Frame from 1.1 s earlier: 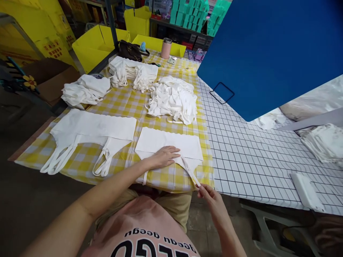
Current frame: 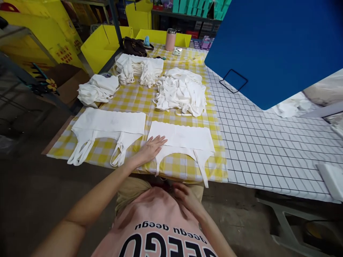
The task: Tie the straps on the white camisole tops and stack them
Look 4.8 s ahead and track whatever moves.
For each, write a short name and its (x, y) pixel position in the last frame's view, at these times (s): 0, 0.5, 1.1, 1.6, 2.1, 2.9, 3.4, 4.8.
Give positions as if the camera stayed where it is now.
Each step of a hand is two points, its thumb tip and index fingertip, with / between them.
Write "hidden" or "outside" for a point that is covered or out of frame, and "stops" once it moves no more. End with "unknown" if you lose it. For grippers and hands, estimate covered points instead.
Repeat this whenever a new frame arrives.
left hand: (161, 148)/(168, 142) (158, 159)/(163, 147) (157, 160)/(164, 147) (200, 152)/(200, 156) (186, 148)/(186, 158) (168, 142)/(168, 142) stops
right hand: (175, 188)/(172, 185) (170, 195)/(175, 206) (216, 155)/(218, 161) (199, 146)/(195, 148) (188, 149)/(184, 152) (174, 141)/(170, 142) stops

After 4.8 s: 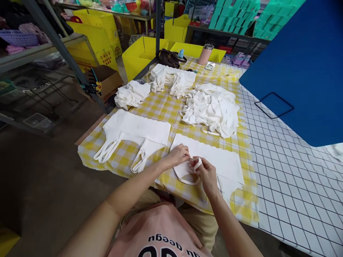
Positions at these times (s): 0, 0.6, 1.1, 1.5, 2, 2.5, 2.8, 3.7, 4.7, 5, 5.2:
white camisole top: (206, 161) (208, 161) (209, 163) (209, 163) (203, 160) (206, 160) (234, 137) (206, 170) (205, 161) (205, 161) (209, 162)
left hand: (190, 158)/(191, 160) (184, 159)/(190, 162) (182, 159)/(189, 162) (183, 160)/(190, 163) (176, 139)/(175, 135) (176, 140)/(176, 139) (187, 117)/(184, 119) (165, 167)/(172, 170) (178, 134)/(177, 137) (178, 135)/(178, 137) (181, 133)/(179, 136)
right hand: (197, 160)/(193, 159) (201, 195)/(197, 191) (198, 204)/(192, 201) (186, 208)/(180, 195) (235, 178)/(232, 176) (233, 162)/(235, 162) (264, 148)/(263, 149) (243, 197)/(236, 195) (234, 158)/(241, 164) (234, 158)/(239, 163) (243, 158)/(247, 165)

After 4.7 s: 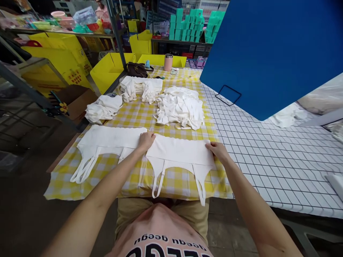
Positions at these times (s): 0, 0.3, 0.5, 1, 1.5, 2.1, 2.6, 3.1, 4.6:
white camisole top: (180, 153) (180, 154) (180, 153) (115, 172) (112, 144) (120, 142) (112, 143) stops
white camisole top: hidden hidden hidden hidden hidden hidden (179, 114) (169, 142) (180, 167)
left hand: (155, 136)/(155, 139) (155, 136)/(155, 138) (155, 135)/(154, 137) (17, 152)/(20, 151) (82, 127)/(84, 131) (94, 127)/(91, 126) (127, 130)/(128, 123) (162, 144)/(163, 145) (173, 149)/(174, 149)
right hand: (205, 145)/(211, 149) (205, 145)/(210, 148) (208, 142)/(212, 148) (161, 164)/(170, 172) (141, 134)/(145, 138) (148, 129)/(148, 130) (176, 111)/(174, 111) (164, 164)/(161, 166) (209, 169)/(215, 180)

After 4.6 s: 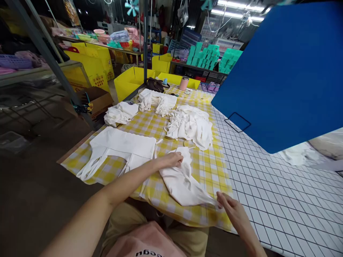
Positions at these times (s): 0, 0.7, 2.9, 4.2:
white camisole top: (184, 184) (196, 177) (196, 179) (187, 170)
left hand: (179, 164)/(180, 165) (198, 156)/(196, 158) (169, 151)/(170, 150) (194, 180)/(197, 168)
right hand: (215, 193)/(219, 207) (206, 161)/(203, 167) (227, 165)/(232, 168) (215, 224)/(218, 241)

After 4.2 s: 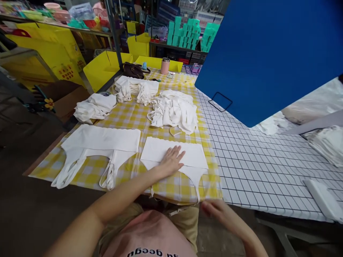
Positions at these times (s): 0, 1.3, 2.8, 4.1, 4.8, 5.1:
left hand: (182, 164)/(184, 153) (203, 165)/(204, 157) (202, 164)/(205, 157) (201, 187)/(204, 177) (202, 185)/(206, 180) (209, 188)/(213, 194)
right hand: (202, 201)/(207, 214) (206, 151)/(201, 152) (216, 156)/(212, 156) (259, 233)/outside (242, 209)/(234, 210) (219, 197)/(217, 192)

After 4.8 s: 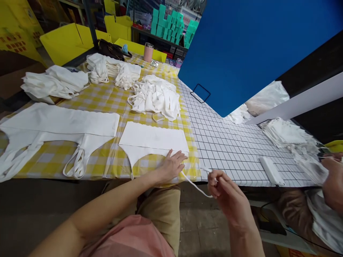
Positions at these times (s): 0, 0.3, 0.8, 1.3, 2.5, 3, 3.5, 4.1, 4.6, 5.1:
left hand: (184, 164)/(188, 160) (191, 163)/(194, 169) (187, 163)/(184, 168) (174, 155)/(174, 158) (171, 145)/(171, 146) (167, 151)/(170, 151) (162, 148)/(169, 146) (132, 161)/(142, 159) (138, 158)/(139, 163) (137, 156)/(140, 161)
right hand: (219, 175)/(213, 178) (199, 169)/(197, 167) (190, 168)/(190, 166) (181, 156)/(180, 159) (173, 145)/(172, 148) (189, 159)/(188, 157) (184, 190)/(187, 187) (135, 190)/(138, 202) (160, 142)/(156, 139) (142, 150)/(139, 151)

